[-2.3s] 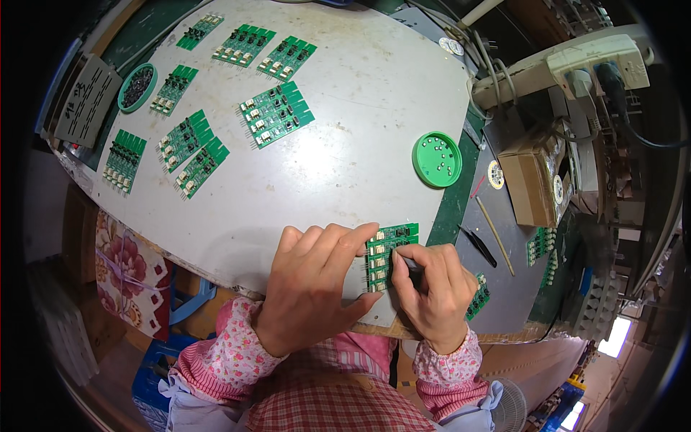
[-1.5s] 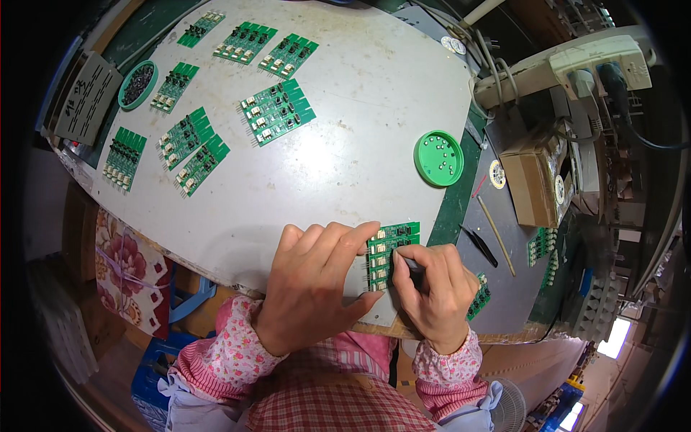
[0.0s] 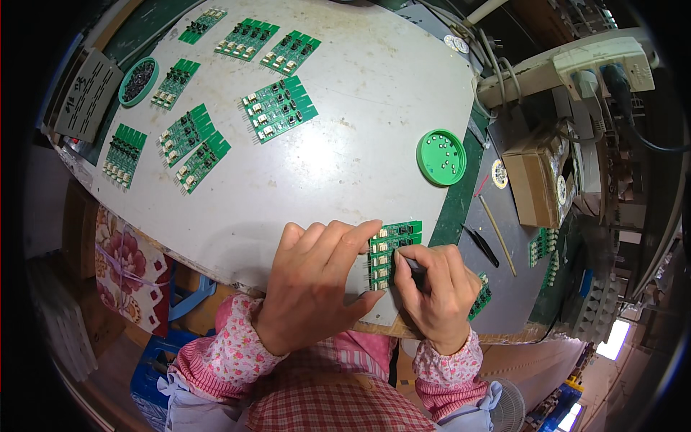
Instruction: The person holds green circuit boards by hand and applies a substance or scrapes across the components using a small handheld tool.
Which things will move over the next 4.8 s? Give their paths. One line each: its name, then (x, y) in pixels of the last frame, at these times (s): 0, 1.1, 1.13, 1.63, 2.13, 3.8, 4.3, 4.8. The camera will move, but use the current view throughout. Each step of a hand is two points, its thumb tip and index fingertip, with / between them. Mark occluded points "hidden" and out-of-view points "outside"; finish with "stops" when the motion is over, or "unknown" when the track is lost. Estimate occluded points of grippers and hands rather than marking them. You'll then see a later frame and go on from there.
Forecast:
small metal scraper blade: (410, 261) (438, 270) (437, 271) (434, 253) (426, 247) (409, 260) stops
right hand: (400, 258)/(407, 250) (444, 276)/(435, 258) (443, 276)/(434, 259) (439, 257)/(434, 245) (424, 250)/(428, 236) (401, 260)/(407, 249) stops

